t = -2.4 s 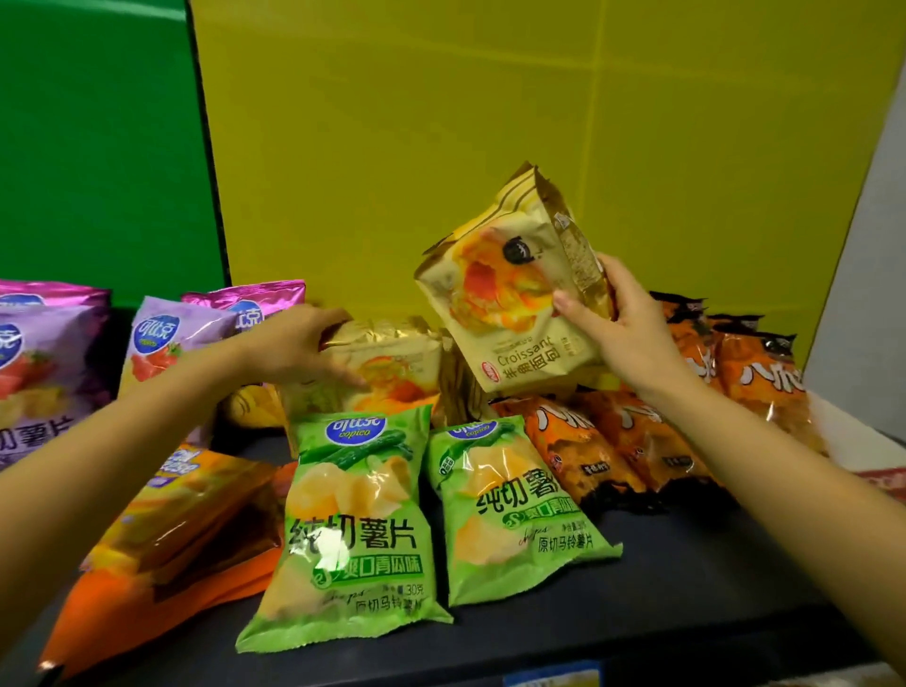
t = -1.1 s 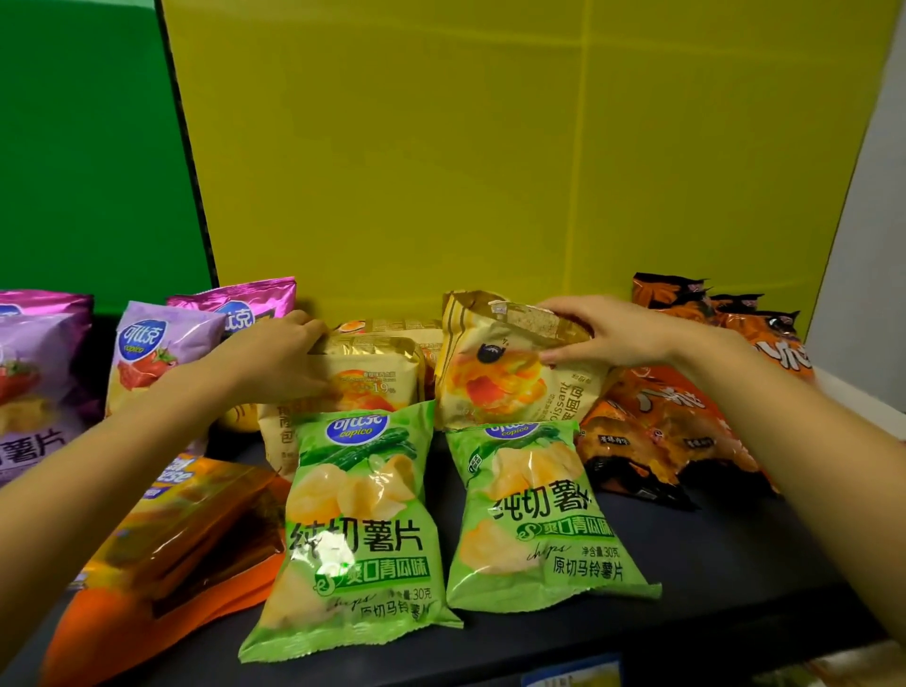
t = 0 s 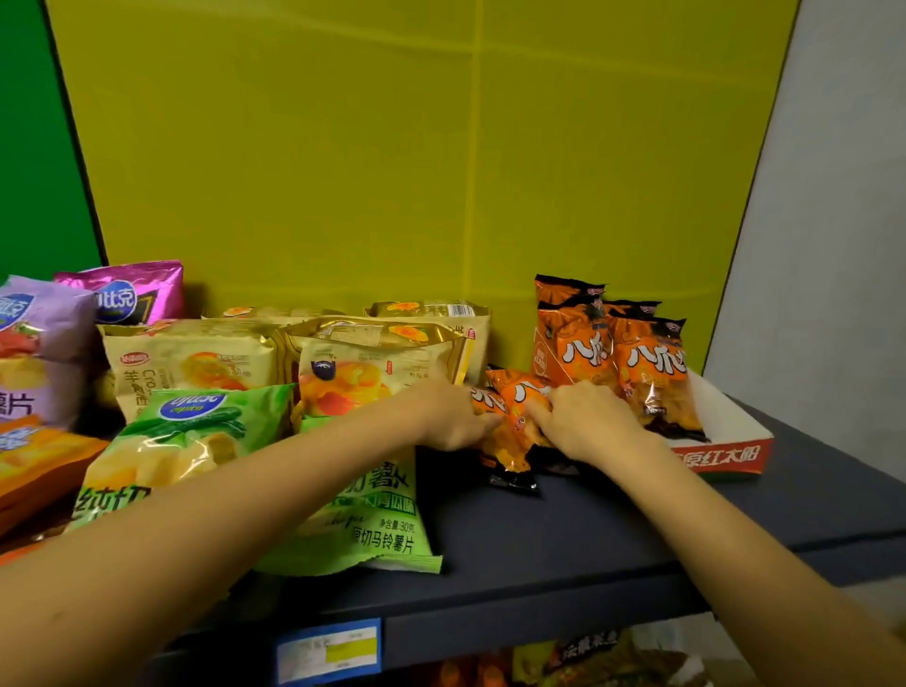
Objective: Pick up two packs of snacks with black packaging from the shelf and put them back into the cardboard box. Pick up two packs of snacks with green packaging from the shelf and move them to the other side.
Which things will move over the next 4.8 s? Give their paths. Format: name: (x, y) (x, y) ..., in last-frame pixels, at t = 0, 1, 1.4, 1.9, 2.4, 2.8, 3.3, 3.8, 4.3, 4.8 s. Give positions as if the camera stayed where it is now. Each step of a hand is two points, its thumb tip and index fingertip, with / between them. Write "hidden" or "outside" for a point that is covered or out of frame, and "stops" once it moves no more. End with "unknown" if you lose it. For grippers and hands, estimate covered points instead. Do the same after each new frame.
black and orange snack bag: (501, 436) (475, 447) (484, 414) (595, 282) (644, 348) (636, 373) (621, 379) (613, 383) stops
black and orange snack bag: (541, 418) (535, 437) (557, 394) (782, 289) (767, 309) (709, 367) (679, 376) (689, 379) stops
green potato chip bag: (184, 460) (184, 460) (184, 460) (184, 460) (184, 460) (184, 460) (184, 460) (184, 460) (184, 460) (175, 495)
green potato chip bag: (361, 507) (361, 507) (361, 507) (361, 507) (361, 507) (361, 507) (361, 507) (361, 507) (361, 507) (335, 504)
left hand: (502, 404)/(469, 421) (506, 454)/(486, 440) (503, 423)/(495, 408) (618, 309)/(558, 251) (674, 361)/(612, 322) (659, 394)/(626, 345) (675, 372)/(591, 354) (617, 341)/(565, 366) (269, 399)/(224, 390) (189, 491)/(165, 497)
right hand: (528, 394)/(549, 398) (499, 437)/(561, 388) (527, 398)/(586, 354) (731, 306)/(752, 284) (756, 311)/(758, 295) (708, 378)/(737, 335) (677, 385)/(723, 321) (700, 344)/(710, 294) (453, 411)/(452, 396) (289, 496)/(389, 421)

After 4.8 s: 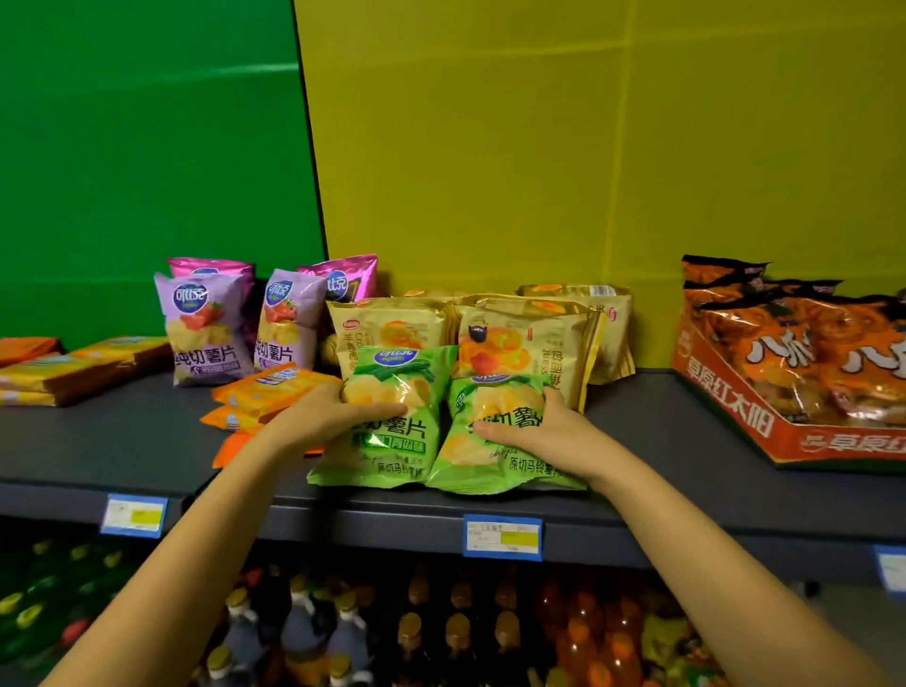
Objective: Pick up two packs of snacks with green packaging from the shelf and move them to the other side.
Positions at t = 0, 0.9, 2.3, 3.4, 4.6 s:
green potato chip bag: (388, 416) (251, 317) (131, 343) (157, 344) (130, 391)
green potato chip bag: (503, 433) (385, 309) (222, 336) (237, 334) (237, 334)
orange Cal Cheese wafer pack: (252, 421) (252, 421) (252, 421) (252, 421) (297, 417)
orange Cal Cheese wafer pack: (269, 391) (269, 391) (269, 391) (269, 391) (357, 409)
left hand: (404, 410)/(386, 414) (257, 357)/(284, 321) (118, 353)/(137, 334) (146, 355)/(118, 313) (284, 404)/(255, 407)
right hand: (475, 417)/(540, 379) (368, 332)/(440, 238) (216, 354)/(275, 303) (228, 364)/(282, 347) (307, 415)/(391, 384)

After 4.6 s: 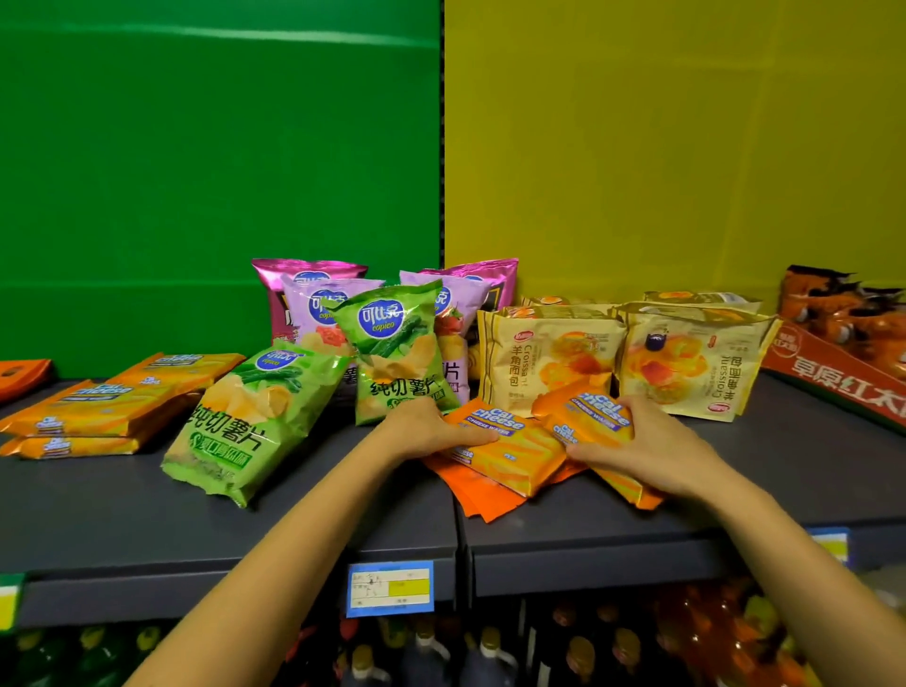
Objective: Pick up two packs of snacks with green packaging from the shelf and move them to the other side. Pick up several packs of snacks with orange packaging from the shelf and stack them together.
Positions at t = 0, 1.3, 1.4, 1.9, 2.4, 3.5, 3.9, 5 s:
orange Cal Cheese wafer pack: (498, 445) (123, 461) outside outside (65, 396) (138, 400) (138, 401) (89, 396)
orange Cal Cheese wafer pack: (602, 432) (451, 407) (378, 430) (111, 396) (137, 320) (167, 352) (152, 349) (162, 354)
left hand: (495, 431)/(446, 437) (79, 479)/(68, 473) outside outside (3, 388)/outside (70, 336)/(93, 371) (120, 351)/(131, 370) (69, 381)/(95, 382)
right hand: (561, 443)/(602, 401) (452, 481)/(461, 367) (374, 509)/(383, 384) (68, 462)/(139, 350) (105, 353)/(165, 295) (187, 323)/(228, 327) (168, 342)/(160, 365) (114, 378)/(123, 378)

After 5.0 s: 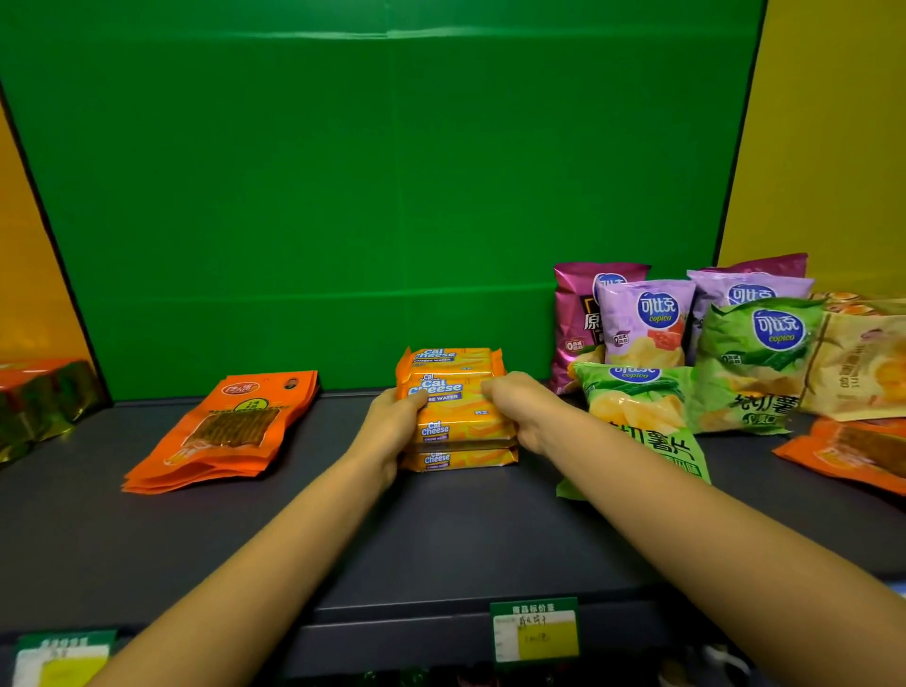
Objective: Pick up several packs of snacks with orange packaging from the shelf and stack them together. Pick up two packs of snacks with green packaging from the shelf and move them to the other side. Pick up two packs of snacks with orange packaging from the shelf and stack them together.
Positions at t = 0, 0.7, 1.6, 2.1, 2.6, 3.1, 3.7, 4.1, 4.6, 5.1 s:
green potato chip bag: (640, 422) (636, 435) (652, 357) (652, 364) (635, 362) (661, 366) (660, 377) stops
green potato chip bag: (755, 365) (755, 365) (779, 364) (768, 366) (772, 362) (776, 364) (771, 366) (764, 361) stops
orange spicy strip packet: (856, 450) (856, 450) (856, 450) (856, 450) (856, 450) (856, 450) (856, 450) (856, 450) (875, 460) outside
left hand: (428, 392)/(430, 392) (641, 429)/(594, 376) (693, 388)/(657, 353) (712, 404)/(682, 378) (679, 397)/(660, 373) (707, 392)/(707, 373) (712, 381)/(631, 351) (828, 416)/(797, 407) (905, 480)/(838, 454) outside
right hand: (482, 388)/(467, 388) (758, 357)/(758, 327) (772, 378)/(799, 363) (774, 381)/(772, 337) (769, 368)/(768, 341) (794, 368)/(775, 344) (805, 376)/(808, 339) outside outside outside

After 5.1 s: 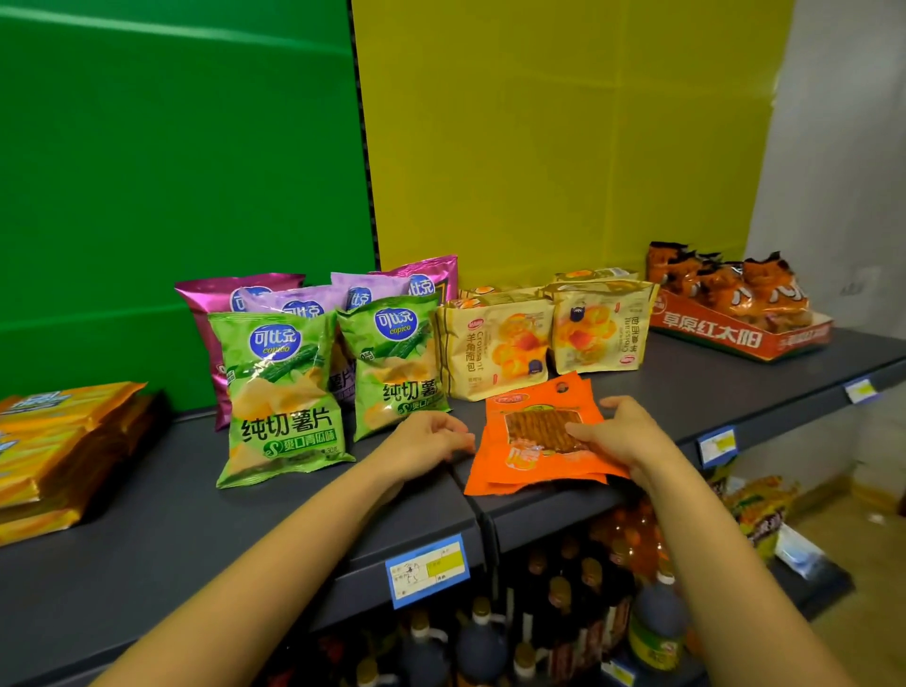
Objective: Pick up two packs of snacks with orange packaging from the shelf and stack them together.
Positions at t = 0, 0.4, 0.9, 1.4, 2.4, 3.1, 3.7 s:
orange spicy strip packet: (517, 456) (557, 425) (256, 516) hidden outside outside outside
orange spicy strip packet: (546, 429) (625, 413) (477, 431) outside outside outside outside
left hand: (474, 435)/(475, 442) (559, 413)/(580, 430) (230, 550)/(261, 526) unknown
right hand: (563, 424)/(596, 405) (636, 423)/(628, 409) (493, 419)/(484, 395) (6, 555)/(41, 506) outside outside outside

